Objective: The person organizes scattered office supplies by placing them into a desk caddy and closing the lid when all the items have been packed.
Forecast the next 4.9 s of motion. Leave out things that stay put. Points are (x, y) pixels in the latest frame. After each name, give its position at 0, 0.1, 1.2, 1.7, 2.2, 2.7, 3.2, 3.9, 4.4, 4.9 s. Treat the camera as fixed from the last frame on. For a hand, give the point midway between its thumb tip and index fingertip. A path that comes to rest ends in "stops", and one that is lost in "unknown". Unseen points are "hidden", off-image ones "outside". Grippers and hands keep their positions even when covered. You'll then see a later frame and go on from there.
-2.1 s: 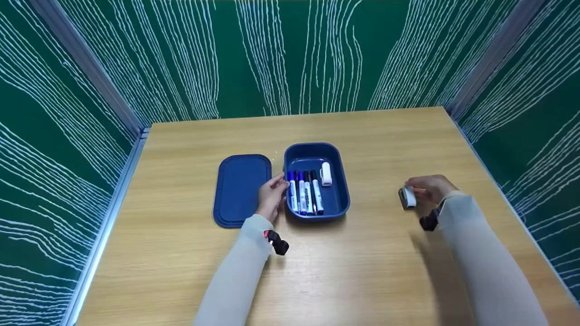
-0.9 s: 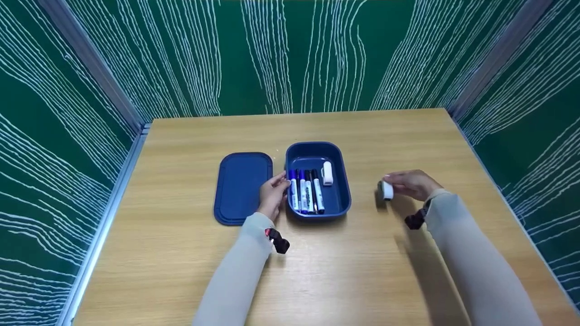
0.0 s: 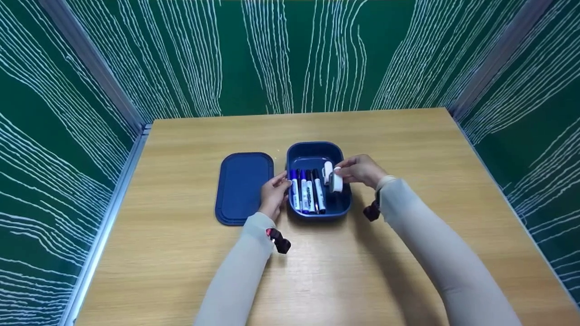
left hand: (300, 175) (300, 175) (300, 175) (300, 175) (300, 175) (273, 179) (224, 203) (228, 206) stops
right hand: (347, 168) (344, 171) (344, 180) (342, 176) (355, 169) (356, 171) (355, 170) (355, 169) (341, 144) (277, 148)

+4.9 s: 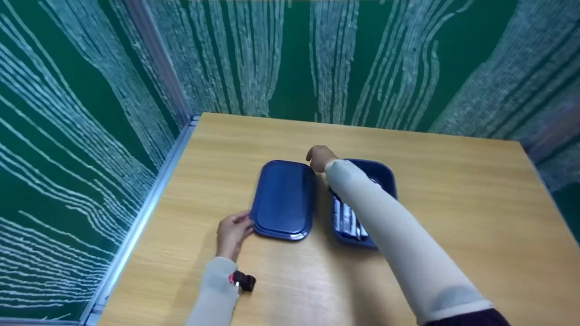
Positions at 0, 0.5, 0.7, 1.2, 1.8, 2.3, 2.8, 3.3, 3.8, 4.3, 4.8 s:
blue plastic lid: (284, 199) (283, 199) (282, 198) (279, 191) (277, 190) (285, 196) (286, 183) (291, 190) (298, 192) (331, 196) (364, 196)
left hand: (263, 215) (262, 214) (259, 213) (269, 221) (289, 229) (291, 236) (284, 223) (284, 224) (278, 221) (310, 222) (344, 222)
right hand: (322, 161) (321, 163) (321, 162) (325, 160) (309, 152) (297, 147) (311, 134) (323, 144) (334, 150) (369, 155) (401, 158)

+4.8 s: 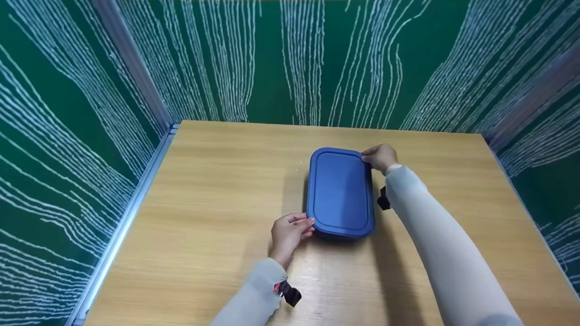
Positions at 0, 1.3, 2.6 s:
left hand: (322, 217) (324, 223) (339, 186)
right hand: (373, 155) (369, 160) (376, 181)

